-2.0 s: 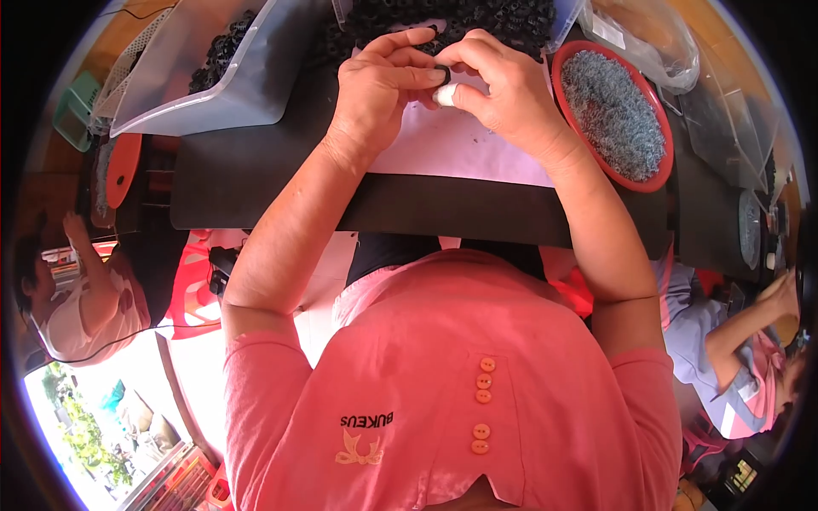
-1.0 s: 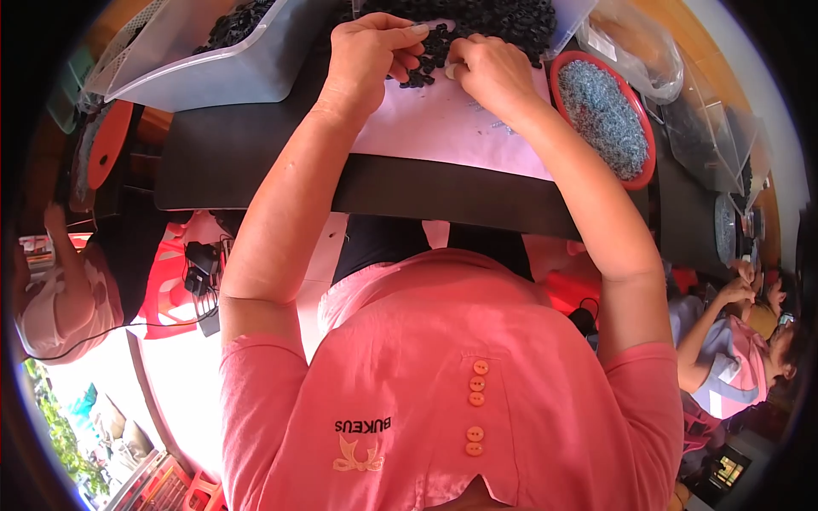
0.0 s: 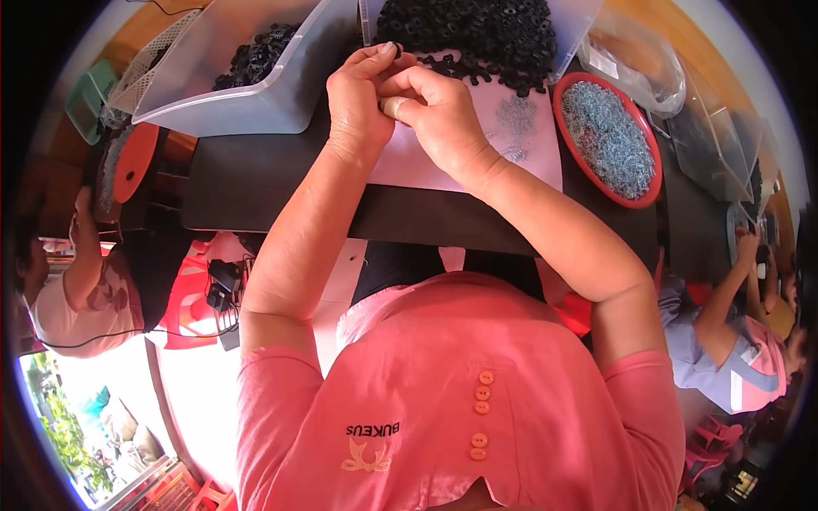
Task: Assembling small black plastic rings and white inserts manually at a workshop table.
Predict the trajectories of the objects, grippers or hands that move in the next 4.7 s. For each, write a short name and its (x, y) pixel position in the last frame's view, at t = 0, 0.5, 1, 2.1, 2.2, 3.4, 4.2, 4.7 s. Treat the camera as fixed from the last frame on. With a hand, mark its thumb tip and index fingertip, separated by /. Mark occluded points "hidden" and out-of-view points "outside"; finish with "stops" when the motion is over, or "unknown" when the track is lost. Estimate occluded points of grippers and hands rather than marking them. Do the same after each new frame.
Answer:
small black plastic ring: (396, 50) (430, 62) (455, 77) (461, 88) (462, 89) (451, 82) hidden hidden
left hand: (387, 47)/(396, 48) (420, 61)/(425, 63) (449, 82)/(450, 75) (460, 95)/(459, 93) (461, 97)/(460, 95) (445, 80)/(449, 81) (449, 90)/(454, 97) outside
right hand: (389, 104)/(382, 98) (421, 121)/(426, 116) (474, 73)/(471, 78) (480, 82)/(465, 69) (479, 84)/(463, 70) (472, 88)/(466, 42) (455, 107)/(446, 84) (560, 63)/(562, 48)

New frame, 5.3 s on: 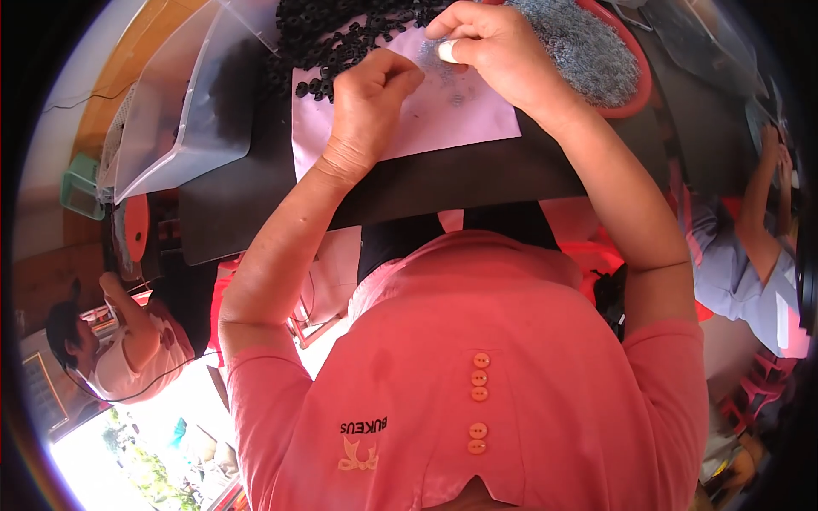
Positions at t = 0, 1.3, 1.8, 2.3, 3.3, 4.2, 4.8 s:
small black plastic ring: hidden hidden hidden (375, 42) (336, 39) (327, 39) (299, 47)
left hand: (418, 78)/(415, 73) (322, 65)/(316, 57) (359, 65)/(353, 47) (382, 60)/(375, 47) (337, 42)/(334, 43) (327, 41)/(326, 44) (291, 48)/(312, 45)
right hand: (439, 44)/(434, 37) (412, 7)/outside (397, 29)/(385, 20) (384, 35)/(373, 26) (390, 27)/(381, 26) (397, 58)/(393, 54) (305, 91)/(298, 88)

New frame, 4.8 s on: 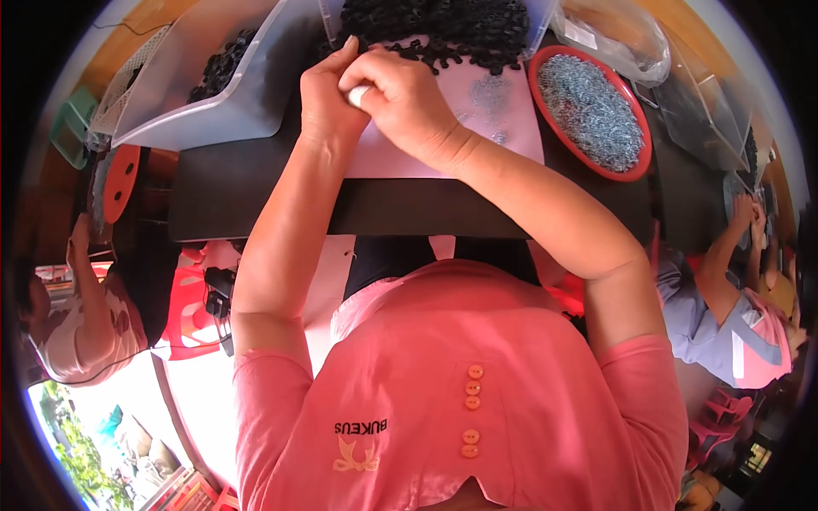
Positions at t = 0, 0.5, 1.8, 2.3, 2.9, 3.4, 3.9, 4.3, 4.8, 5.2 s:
small black plastic ring: (359, 45) (366, 48) (434, 71) (437, 73) (433, 86) (432, 79) (432, 83) (435, 76) stops
left hand: (351, 43)/(373, 47) (354, 41)/(376, 49) (431, 73)/(432, 70) (434, 78)/(432, 77) (433, 88)/(430, 83) (431, 87)/(426, 86) (433, 84)/(427, 81) stops
right hand: (361, 90)/(356, 85) (374, 102)/(371, 99) (447, 63)/(437, 57) (457, 67)/(439, 54) (452, 76)/(438, 66) (451, 78)/(445, 66) (453, 76)/(439, 64) (458, 72)/(450, 50) stops

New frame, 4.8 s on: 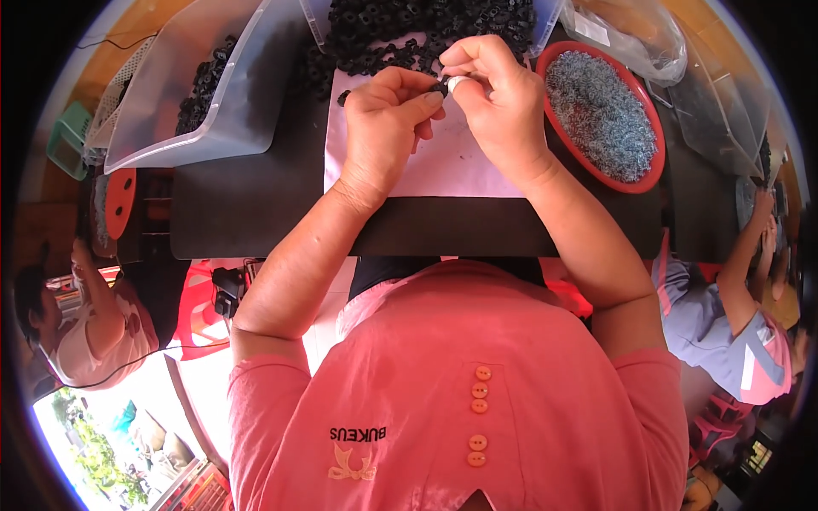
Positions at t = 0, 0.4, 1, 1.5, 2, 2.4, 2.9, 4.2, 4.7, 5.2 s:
left hand: (439, 94)/(434, 88) (435, 91)/(433, 84) (442, 98)/(438, 92) (440, 102)/(436, 94) (433, 104)/(430, 97) (436, 95)/(434, 87) (437, 90)/(436, 86) (437, 91)/(436, 84) (442, 85)/(439, 77) (447, 83)/(446, 77)
right hand: (466, 77)/(454, 54) (465, 74)/(449, 53) (462, 86)/(454, 73) (456, 89)/(448, 78) (443, 94)/(432, 86) (446, 83)/(442, 77) (456, 79)/(451, 70) (454, 76)/(438, 61) (462, 71)/(449, 57) (464, 74)/(458, 70)

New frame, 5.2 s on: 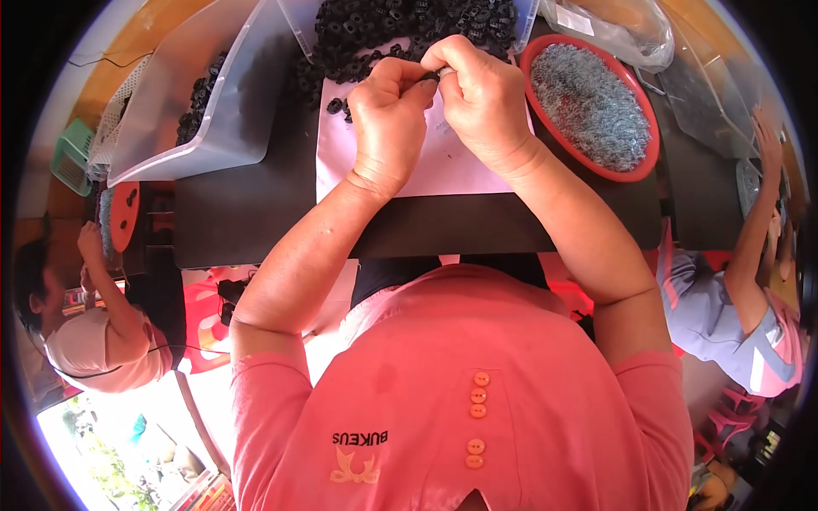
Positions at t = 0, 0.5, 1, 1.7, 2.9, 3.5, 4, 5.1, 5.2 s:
right hand: (444, 73)/(437, 69) (448, 68)/(429, 47) (447, 67)/(431, 55) (440, 73)/(434, 72) (439, 58)/(426, 43) (452, 65)/(425, 51) (442, 81)/(428, 76) (435, 76)/(410, 62) (428, 84)/(403, 70)

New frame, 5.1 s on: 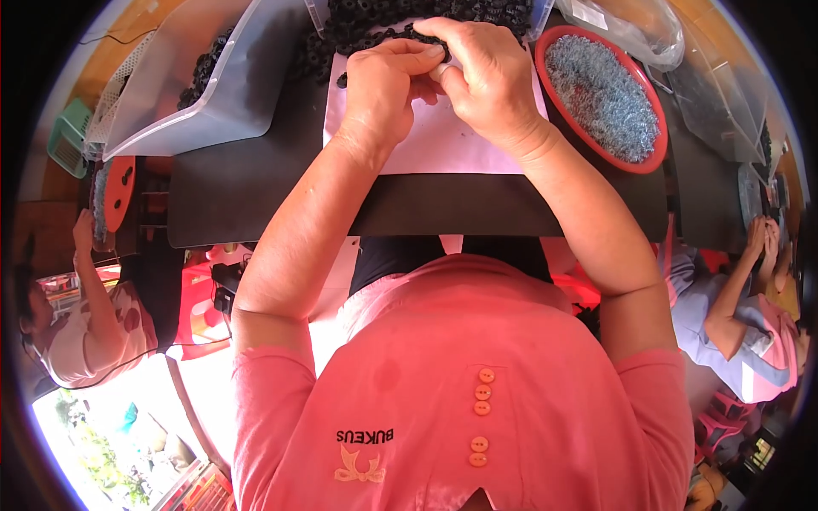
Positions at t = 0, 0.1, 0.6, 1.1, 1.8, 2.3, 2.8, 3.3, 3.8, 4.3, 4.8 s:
left hand: (436, 49)/(441, 54) (436, 51)/(439, 56) outside (486, 125)/(486, 107) (463, 89)/(457, 72) (462, 81)/(452, 61) (460, 77)/(458, 72) (456, 69)/(456, 75) (448, 69)/(447, 72) (449, 73)/(445, 70) (455, 71)/(449, 65)
right hand: (450, 54)/(427, 36) (443, 61)/(420, 43) (504, 2)/outside (579, 54)/(579, 43) (505, 53)/(505, 50) (463, 57)/(461, 49) (468, 57)/(463, 45) (471, 55)/(466, 41) (482, 56)/(477, 36) (473, 63)/(464, 41) (470, 60)/(458, 39)

